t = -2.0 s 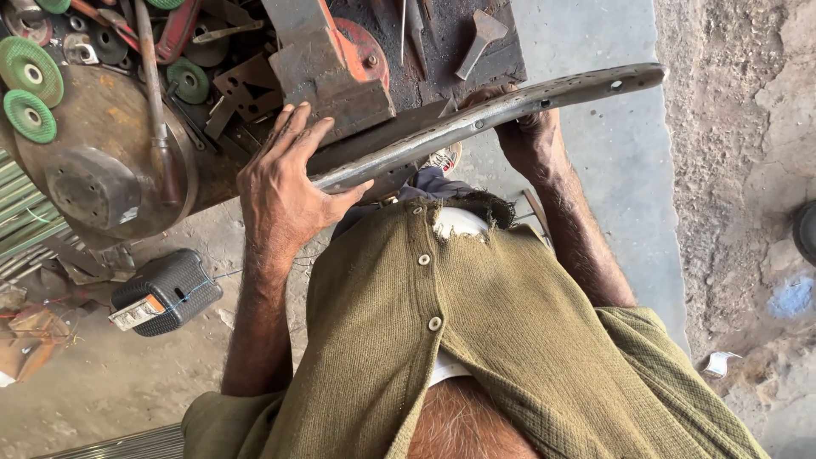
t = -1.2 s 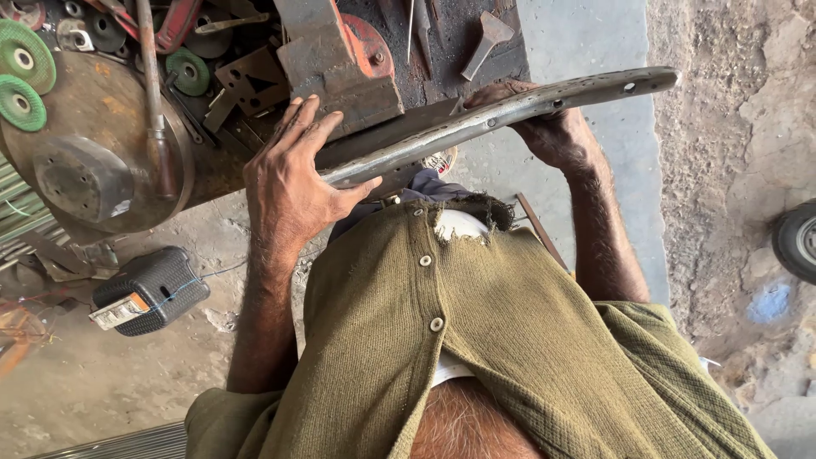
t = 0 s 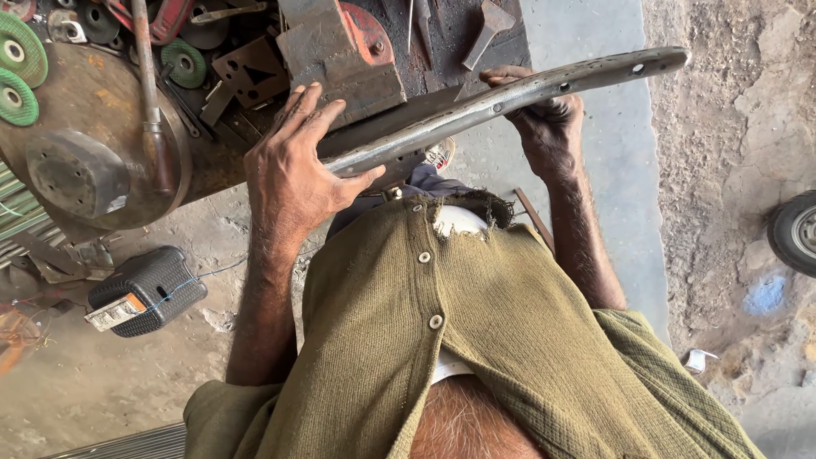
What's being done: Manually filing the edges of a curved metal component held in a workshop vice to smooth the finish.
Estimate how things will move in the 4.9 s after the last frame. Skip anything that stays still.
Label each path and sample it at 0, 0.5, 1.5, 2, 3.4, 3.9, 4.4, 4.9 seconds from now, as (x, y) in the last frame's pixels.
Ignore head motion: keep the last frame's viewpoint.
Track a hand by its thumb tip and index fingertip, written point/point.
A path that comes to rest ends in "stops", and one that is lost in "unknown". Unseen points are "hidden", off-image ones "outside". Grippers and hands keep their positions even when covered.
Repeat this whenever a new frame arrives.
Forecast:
left hand: (375, 174)/(337, 108) (376, 172)/(339, 106) (375, 171)/(335, 108) (374, 169)/(335, 109) (374, 161)/(327, 108) (379, 169)/(337, 109) (377, 168)/(334, 111) (361, 163)/(361, 137)
right hand: (497, 106)/(495, 89) (495, 97)/(493, 91) (494, 99)/(489, 90) (493, 99)/(488, 92) (497, 99)/(497, 89) (501, 96)/(508, 82) (508, 102)/(515, 82) (522, 91)/(527, 86)

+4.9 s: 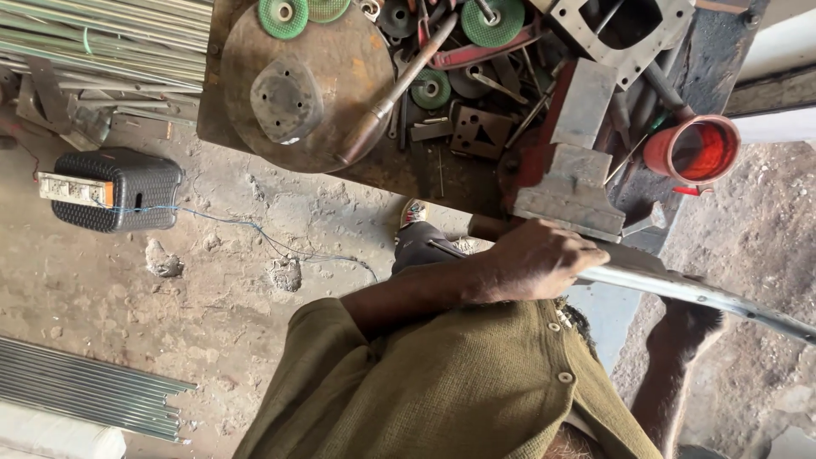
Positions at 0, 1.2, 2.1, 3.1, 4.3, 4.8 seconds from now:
left hand: (584, 271)/(604, 256) (580, 285)/(593, 257) (546, 271)/(551, 245) (541, 265)/(536, 245) (546, 268)/(550, 246) (549, 269)/(554, 248)
right hand: (680, 285)/(687, 285) (626, 309)/(679, 320) (656, 294)/(676, 269) (742, 346)/(798, 313) (693, 336)/(755, 304) (702, 349)/(761, 303)

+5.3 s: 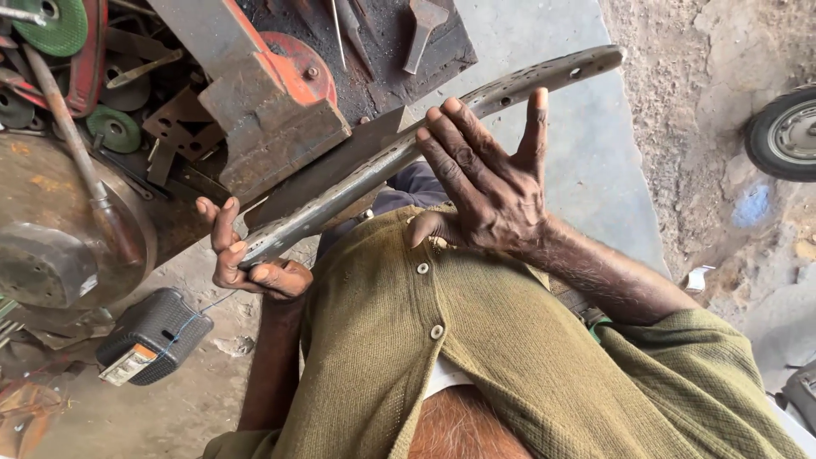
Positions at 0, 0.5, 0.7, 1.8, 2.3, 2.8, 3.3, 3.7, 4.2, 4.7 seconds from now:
right hand: (415, 229)/(426, 121) (477, 178)/(526, 62) (410, 213)/(435, 110) (507, 175)/(528, 81) (380, 252)/(379, 162) (383, 235)/(392, 147) (406, 192)/(439, 119) (372, 236)/(369, 146) (429, 218)/(428, 156) (448, 173)/(434, 116)

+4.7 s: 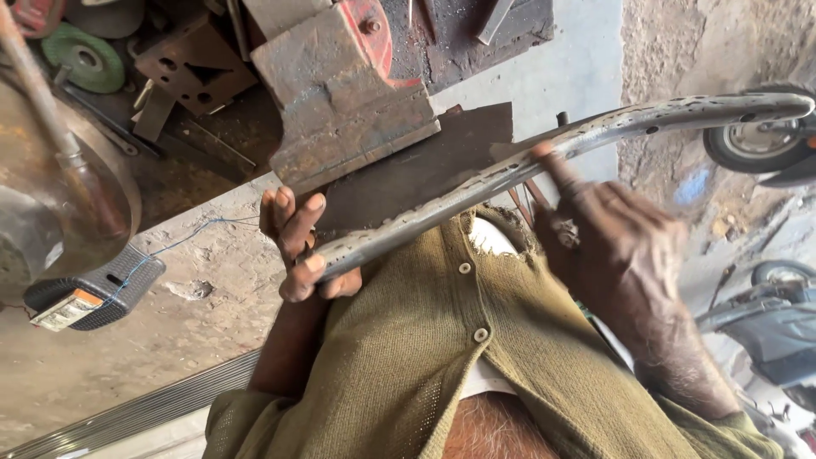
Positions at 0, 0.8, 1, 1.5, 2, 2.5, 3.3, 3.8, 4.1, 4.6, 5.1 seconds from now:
left hand: (320, 292)/(314, 257) (325, 297)/(327, 263) (328, 291)/(328, 259) (322, 286)/(325, 256) (319, 293)/(321, 256) (326, 292)/(328, 254) (354, 287)/(367, 240) (503, 177)/(514, 149) (500, 185)/(502, 154) (469, 221)/(446, 194) (405, 276)/(384, 241)
right hand: (546, 196)/(557, 139) (534, 195)/(544, 135) (504, 224)/(513, 147) (469, 251)/(456, 178) (522, 221)/(517, 155) (470, 262)/(454, 185) (531, 204)/(541, 153) (501, 210)/(535, 153) (477, 193)/(548, 154) (483, 179)/(547, 162) (474, 165)/(551, 148)

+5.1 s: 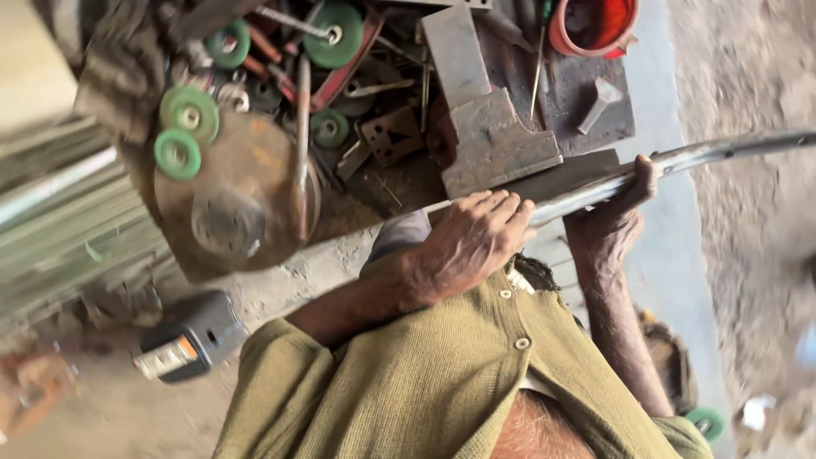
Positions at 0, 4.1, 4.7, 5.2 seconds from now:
left hand: (535, 235)/(521, 206) outside outside outside
right hand: (578, 192)/(644, 165) (597, 184)/(633, 178) (594, 178)/(634, 170) (588, 180)/(636, 171)

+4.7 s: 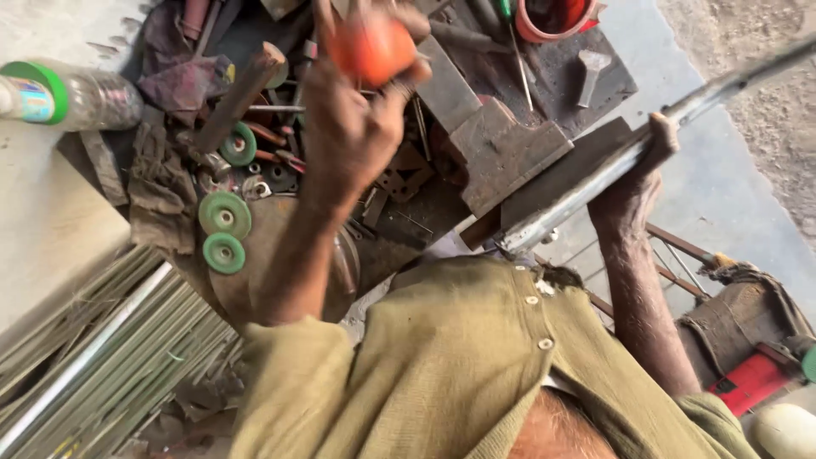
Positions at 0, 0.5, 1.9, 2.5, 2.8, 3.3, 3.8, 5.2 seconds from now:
metal file with orange handle: (372, 48) (395, 24) (706, 318) (793, 373) (750, 362) (692, 329) (673, 296) (653, 291)
left hand: (414, 51)/(403, 31) (426, 41)/(410, 22) (671, 244)/(706, 242) (587, 203)/(633, 150) (594, 196)/(646, 129) (568, 205)/(616, 148) (536, 241)/(575, 189) (563, 200)/(609, 153)
right hand: (617, 145)/(657, 125) (612, 149)/(659, 126) (673, 337)/(664, 297) (807, 377)/(769, 373) (768, 385)/(737, 363) (707, 323)/(712, 292) (675, 278)/(702, 245) (659, 281)/(677, 246)

